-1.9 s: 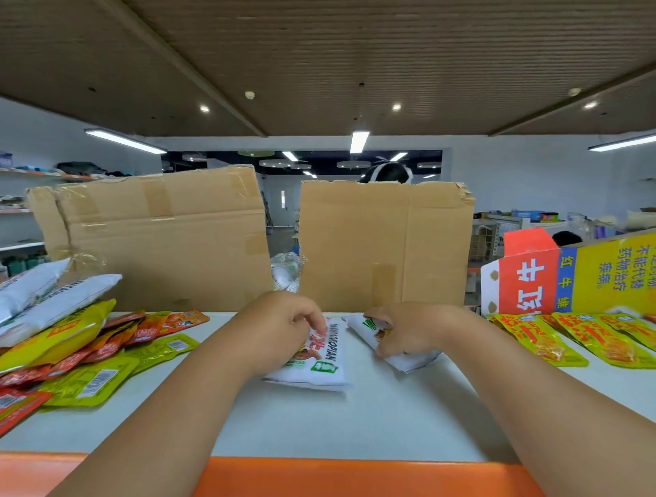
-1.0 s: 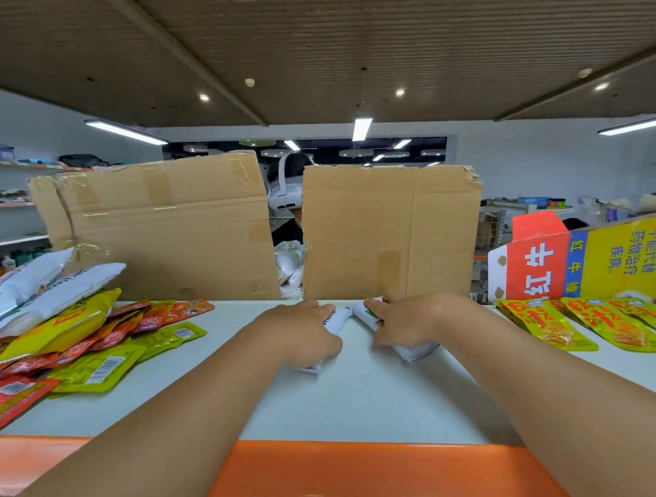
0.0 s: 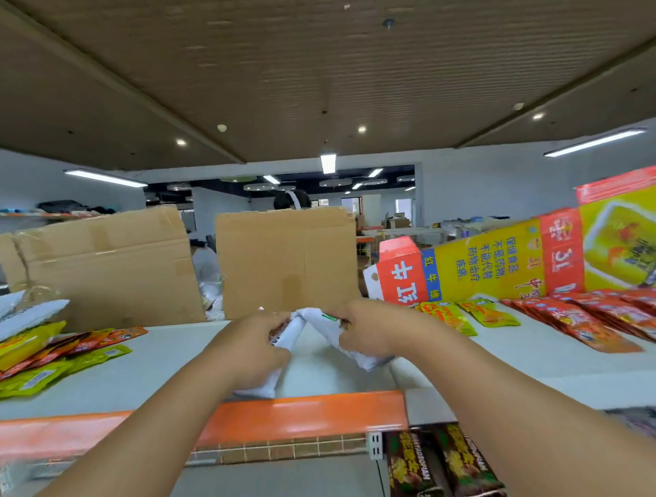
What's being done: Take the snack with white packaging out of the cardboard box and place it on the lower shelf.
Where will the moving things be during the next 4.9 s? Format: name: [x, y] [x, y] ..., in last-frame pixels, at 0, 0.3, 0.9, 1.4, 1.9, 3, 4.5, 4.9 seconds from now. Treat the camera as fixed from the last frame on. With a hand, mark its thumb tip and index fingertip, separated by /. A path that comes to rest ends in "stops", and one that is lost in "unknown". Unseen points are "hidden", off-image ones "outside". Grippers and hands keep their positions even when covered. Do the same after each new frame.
white snack packet: [283, 346] [530, 376] outside outside outside outside outside outside
white snack packet: [343, 338] outside hidden outside outside outside outside outside
left hand: [289, 342]/[296, 336] [472, 359]/[476, 319] outside outside outside outside outside outside
right hand: [344, 335]/[333, 330] [570, 339]/[506, 314] outside outside outside outside outside outside

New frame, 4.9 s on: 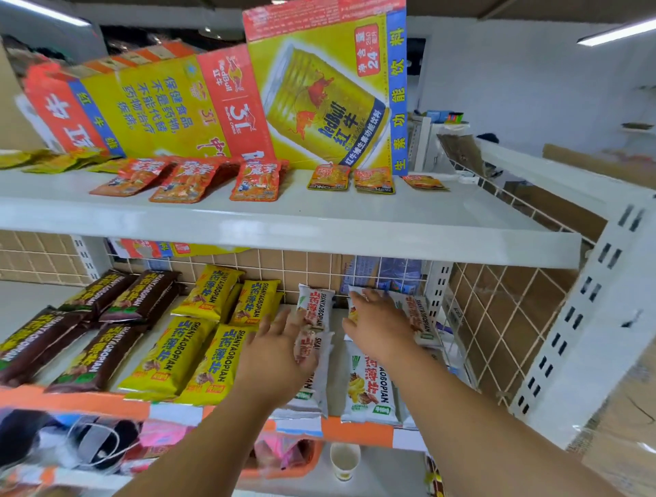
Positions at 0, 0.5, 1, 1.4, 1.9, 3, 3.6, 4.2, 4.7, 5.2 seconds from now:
left hand: [316, 349]/[301, 307] [69, 358]/[50, 325] outside outside outside outside outside outside outside outside
right hand: [345, 315]/[352, 289] [145, 342]/[153, 303] outside outside outside outside outside outside outside outside

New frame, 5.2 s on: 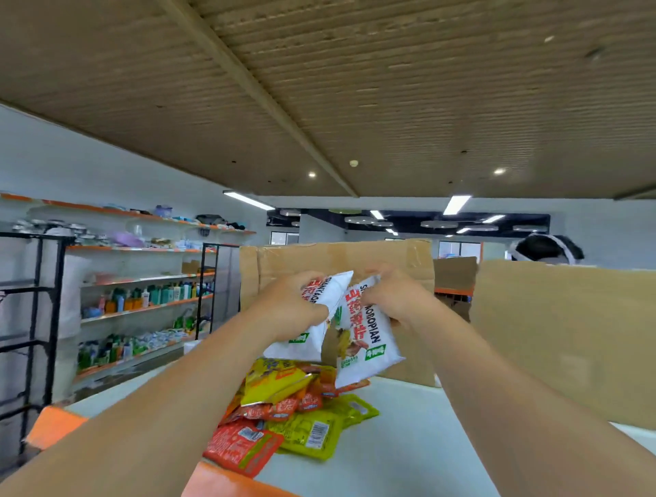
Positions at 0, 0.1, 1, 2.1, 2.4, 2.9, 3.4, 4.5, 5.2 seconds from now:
white snack packet: [313, 316] [345, 324] [520, 443] [530, 452] [650, 463] hidden hidden hidden hidden
white snack packet: [366, 333] [407, 338] [646, 492] outside outside hidden hidden hidden hidden
left hand: [322, 310]/[329, 273] [354, 316]/[361, 281] [544, 414]/[533, 394] [517, 469]/[531, 443] [611, 465]/outside unknown
right hand: [362, 303]/[364, 279] [403, 310]/[402, 282] [585, 444]/[596, 450] [621, 490]/[610, 472] outside unknown

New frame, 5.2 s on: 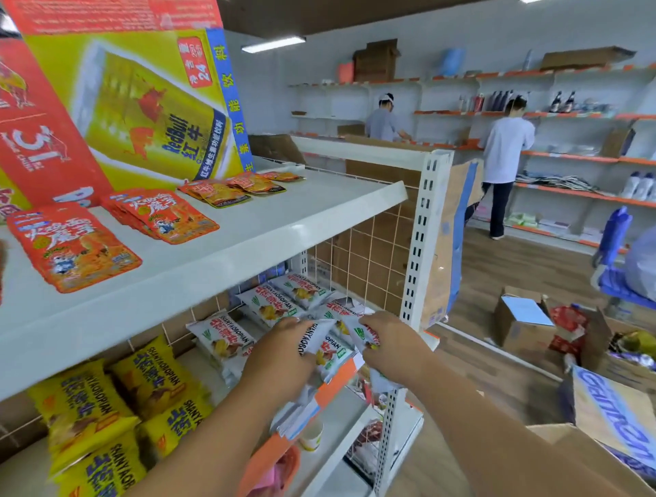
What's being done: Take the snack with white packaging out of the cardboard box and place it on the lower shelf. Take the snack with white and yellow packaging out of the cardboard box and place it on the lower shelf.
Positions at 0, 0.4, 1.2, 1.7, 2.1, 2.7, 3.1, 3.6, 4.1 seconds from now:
white snack packet: [311, 354] [333, 331] [314, 325] [313, 325] [314, 327] [322, 337] [322, 337] hidden hidden
white snack packet: [367, 346] [342, 327] [325, 323] [325, 322] [325, 324] [341, 310] [341, 310] hidden hidden
left hand: [308, 347]/[314, 316] [328, 329]/[317, 304] [326, 322]/[301, 310] [329, 322]/[302, 310] [329, 322]/[302, 310] [323, 325]/[293, 313] [211, 462]/[143, 458] unknown
right hand: [369, 352]/[361, 319] [359, 325]/[344, 301] [336, 316]/[324, 295] [336, 320]/[325, 295] [332, 322]/[325, 294] [333, 307]/[326, 283] [242, 404]/[224, 354] unknown

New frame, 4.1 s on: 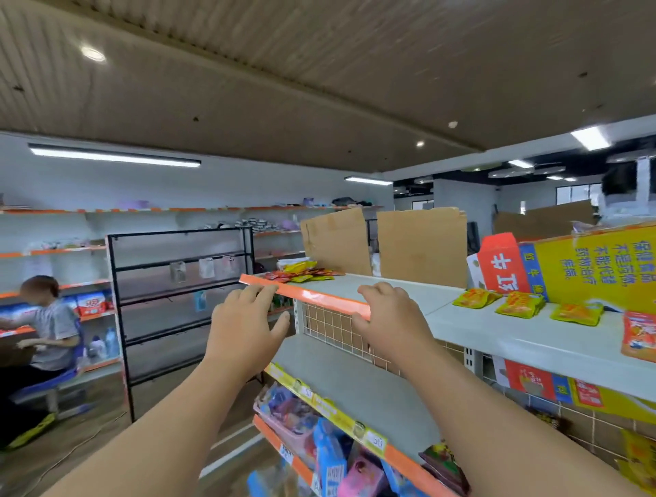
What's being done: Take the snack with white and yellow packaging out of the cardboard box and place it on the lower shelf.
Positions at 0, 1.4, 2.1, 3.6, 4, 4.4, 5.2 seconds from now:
white snack packet: [291, 261] [291, 261] [291, 261] [296, 261] [297, 262] [297, 252] [364, 274]
yellow snack packet: [299, 267] [299, 267] [299, 267] [299, 267] [296, 269] [306, 259] [388, 273]
left hand: [284, 312]/[275, 285] [291, 264]/[287, 253] [254, 262]/[253, 251] [293, 263]/[297, 258] [291, 265]/[296, 263] [296, 254]/[299, 251] [365, 264]/[363, 267]
right hand: [357, 312]/[361, 294] [327, 257]/[331, 251] [291, 260]/[294, 253] [296, 256]/[308, 257] [293, 270]/[299, 267] [303, 257]/[311, 253] [382, 268]/[393, 257]

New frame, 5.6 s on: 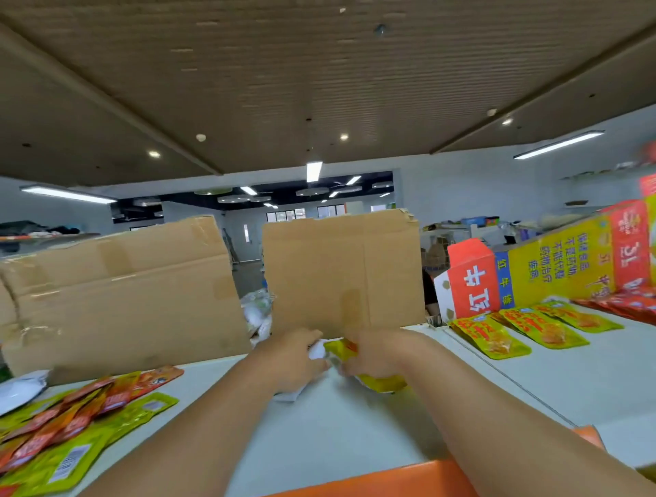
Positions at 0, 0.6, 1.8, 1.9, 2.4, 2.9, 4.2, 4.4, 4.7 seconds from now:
white snack packet: [308, 364] [313, 360] [434, 352] [477, 358] outside outside outside outside outside
yellow snack packet: [369, 369] [362, 371] [555, 384] outside outside hidden outside outside outside
left hand: [333, 359]/[325, 337] [313, 359]/[314, 358] [420, 345]/[390, 353] [462, 359]/[427, 364] outside unknown
right hand: [339, 367]/[347, 345] [353, 376]/[340, 333] [558, 390]/[537, 350] outside/[630, 352] unknown

